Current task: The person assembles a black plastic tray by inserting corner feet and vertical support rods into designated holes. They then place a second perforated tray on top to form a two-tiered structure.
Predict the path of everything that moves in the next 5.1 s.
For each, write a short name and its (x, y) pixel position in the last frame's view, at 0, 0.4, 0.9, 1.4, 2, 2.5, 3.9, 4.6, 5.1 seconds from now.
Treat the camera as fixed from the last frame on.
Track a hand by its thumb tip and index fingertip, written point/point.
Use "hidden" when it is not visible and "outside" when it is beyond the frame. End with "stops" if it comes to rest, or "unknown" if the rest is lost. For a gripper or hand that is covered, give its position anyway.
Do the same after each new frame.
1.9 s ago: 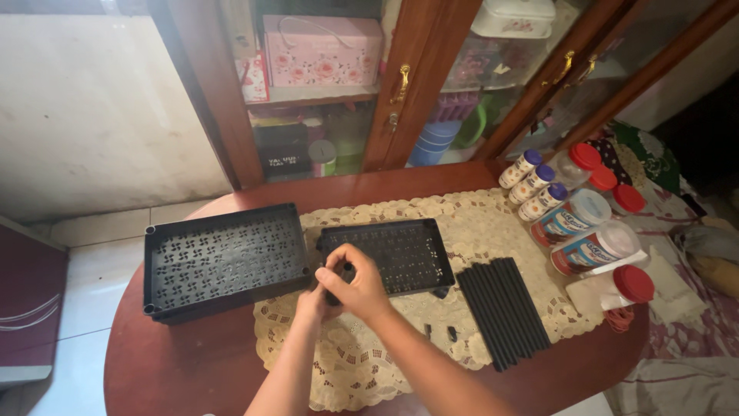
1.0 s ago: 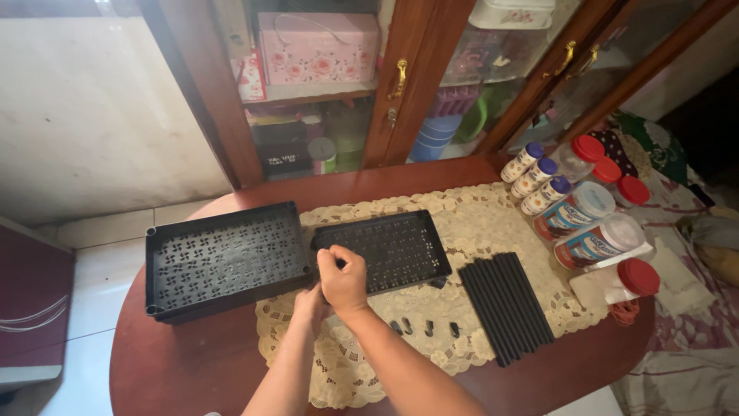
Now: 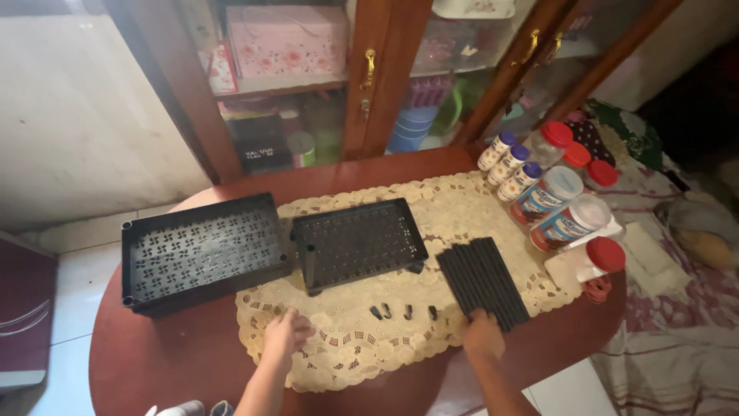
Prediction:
black support rod: (456, 289) (456, 289) (461, 294) (470, 261) (453, 247) (451, 244) (442, 236) stops
left hand: (292, 309)/(299, 312) (311, 336)/(316, 335) (317, 341)/(314, 342) (332, 329)/(330, 331) (340, 313)/(342, 315) (377, 279)/(375, 276) (389, 274)/(387, 266) stops
right hand: (464, 315)/(471, 314) (463, 329)/(475, 326) (472, 320)/(483, 317) (490, 245)/(497, 243) (462, 230)/(468, 226) (453, 232)/(459, 228) (452, 210)/(449, 218) (446, 211)/(442, 226) (454, 213)/(443, 224)

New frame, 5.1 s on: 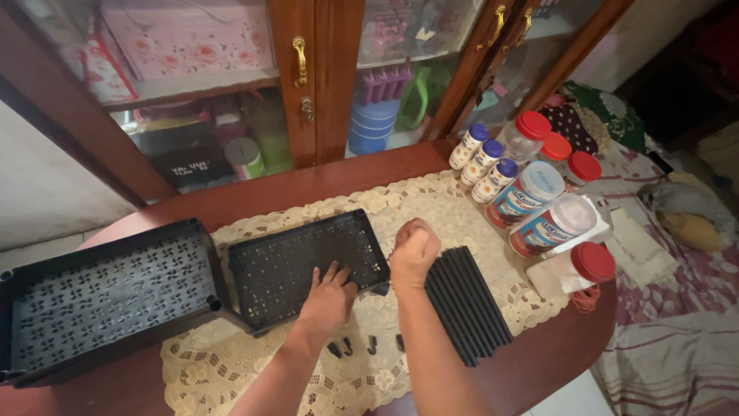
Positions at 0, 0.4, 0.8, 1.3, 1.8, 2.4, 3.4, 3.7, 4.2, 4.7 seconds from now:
black support rod: (398, 261) (403, 255) (396, 266) (397, 260) (396, 263) (393, 259) (395, 263) (394, 270) (402, 275) (406, 278)
left hand: (350, 298)/(351, 290) (352, 299)/(351, 292) (352, 300)/(353, 290) (350, 298)/(351, 289) (352, 298)/(352, 288) (350, 300)/(351, 290) (352, 298)/(352, 288) (363, 298)/(357, 283) (236, 308)/(214, 275) (236, 307)/(223, 299)
right hand: (416, 229)/(404, 242) (420, 222)/(407, 236) (414, 226)/(409, 247) (415, 220)/(403, 232) (411, 225)/(402, 246) (419, 226)/(404, 241) (416, 224)/(403, 238) (417, 224)/(406, 239) (419, 223)/(416, 232) (407, 237)/(420, 236)

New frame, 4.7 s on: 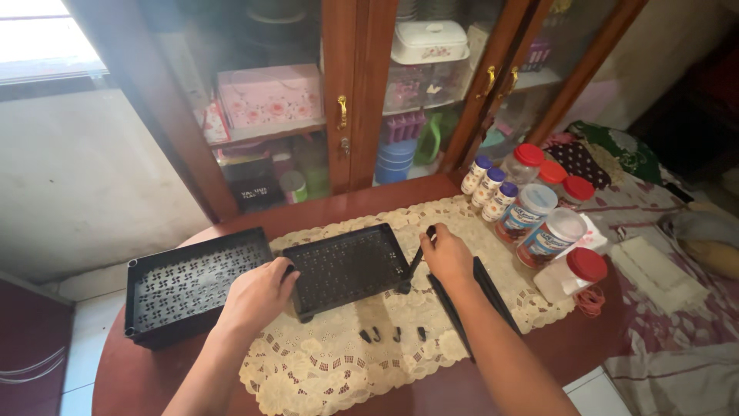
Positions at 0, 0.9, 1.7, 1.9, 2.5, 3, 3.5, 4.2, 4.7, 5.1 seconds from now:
black perforated tray with feet: (345, 268) (344, 241) (353, 260) (353, 258) (361, 265) (371, 254) (374, 255) (373, 258) (363, 271) (361, 275)
black support rod: (293, 289) (369, 283) (413, 276) (415, 274) (411, 281) (417, 278) (422, 275) (443, 205) (419, 204) (414, 206)
black support rod: (419, 253) (398, 179) (378, 182) (381, 181) (383, 176) (389, 179) (386, 179) (315, 201) (300, 224) (297, 228)
left hand: (296, 274)/(286, 270) (378, 289)/(358, 288) (424, 279)/(405, 278) (426, 278)/(408, 275) (388, 225)/(380, 221) (391, 169)/(387, 155) (391, 160)/(384, 154) (316, 187)/(311, 184) (304, 207)/(300, 205) (301, 207)/(295, 207)
right hand: (423, 235)/(433, 235) (401, 162)/(407, 157) (380, 170)/(383, 165) (383, 172)/(384, 166) (436, 222)/(427, 211) (418, 282)/(412, 265) (417, 276)/(417, 271) (447, 193)/(447, 192) (420, 188)/(421, 190) (414, 192)/(415, 195)

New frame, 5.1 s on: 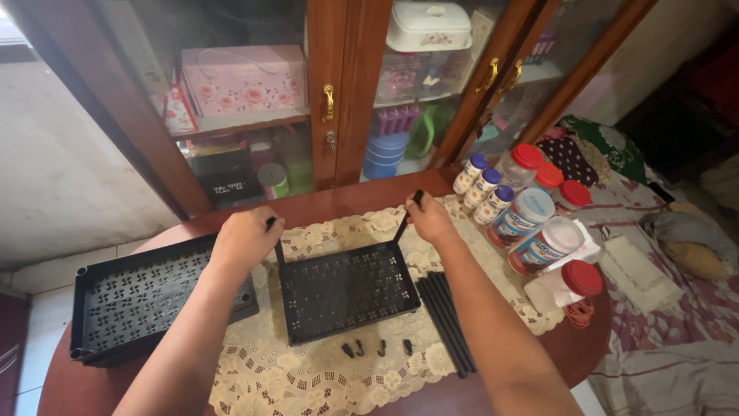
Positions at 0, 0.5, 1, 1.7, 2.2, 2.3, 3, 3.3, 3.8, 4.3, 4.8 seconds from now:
black support rod: hidden (442, 323) (442, 323) (438, 321) (430, 344) (412, 353) (267, 389) (263, 363) (263, 343) (258, 338) (251, 335)
left hand: (282, 220)/(275, 219) (276, 225)/(256, 202) (304, 307)/(286, 274) (315, 382)/(312, 365) (333, 383)/(324, 336) (334, 386)/(320, 334) (312, 371)/(303, 366) (273, 330)/(278, 324) (286, 322)/(294, 327) (287, 324)/(306, 328) (291, 325)/(314, 341)
right hand: (408, 201)/(409, 203) (430, 242)/(436, 241) (448, 345)/(459, 342) (450, 339)/(462, 336) (433, 327)/(442, 313) (412, 336)/(420, 322) (325, 320)/(316, 325) (335, 288)/(320, 315) (320, 286)/(312, 312) (307, 291)/(303, 318) (294, 300)/(296, 325)

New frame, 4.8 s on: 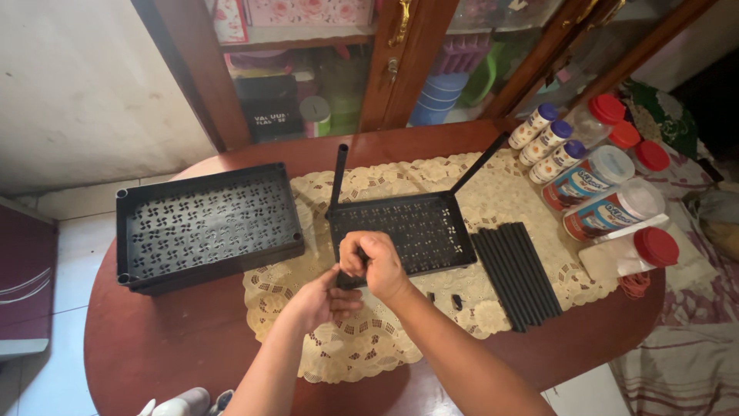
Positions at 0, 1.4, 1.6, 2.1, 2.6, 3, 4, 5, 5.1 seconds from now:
left hand: (334, 266)/(355, 283) (338, 263)/(346, 270) (336, 262)/(349, 272) (338, 260)/(353, 280) (343, 262)/(357, 276) (338, 264)/(350, 286) (339, 266)/(355, 276) (337, 269)/(352, 286) (337, 267)/(351, 285)
right hand: (364, 238)/(362, 265) (372, 237)/(359, 262) (369, 237)/(357, 261) (360, 237)/(359, 262) (368, 245)/(358, 266) (364, 249)/(349, 264) (365, 245)/(357, 262) (353, 252)/(354, 273) (358, 252)/(355, 272)

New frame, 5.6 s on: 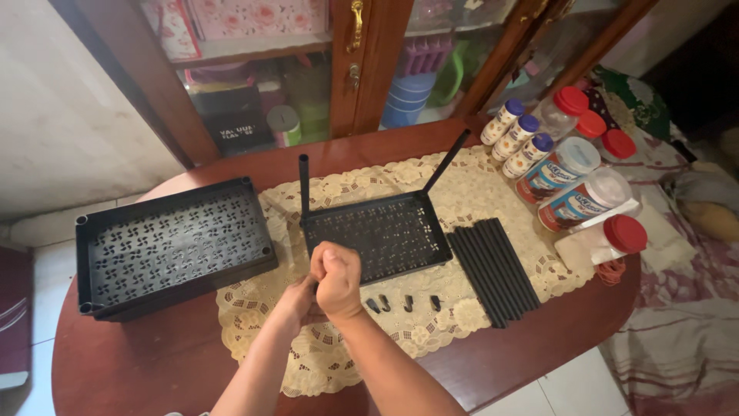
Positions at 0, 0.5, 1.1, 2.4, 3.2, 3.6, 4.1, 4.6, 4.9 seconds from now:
black support rod: (471, 281) (471, 281) (467, 263) (499, 231) (486, 233) (492, 228) (480, 236) (476, 239) (471, 239)
left hand: (314, 274)/(324, 280) (313, 268)/(324, 280) (287, 284)/(304, 292) (417, 272)/(412, 263) (458, 253)/(459, 247) (459, 254)/(454, 249) (437, 272)/(433, 255) (420, 270)/(424, 264) (420, 268)/(423, 264)
right hand: (328, 252)/(323, 272) (411, 256)/(398, 257) (469, 281)/(477, 279) (480, 240)/(488, 229) (467, 244)/(478, 235) (533, 210)/(500, 207) (507, 210)/(487, 231) (506, 217)/(491, 235) (509, 209)/(490, 223)

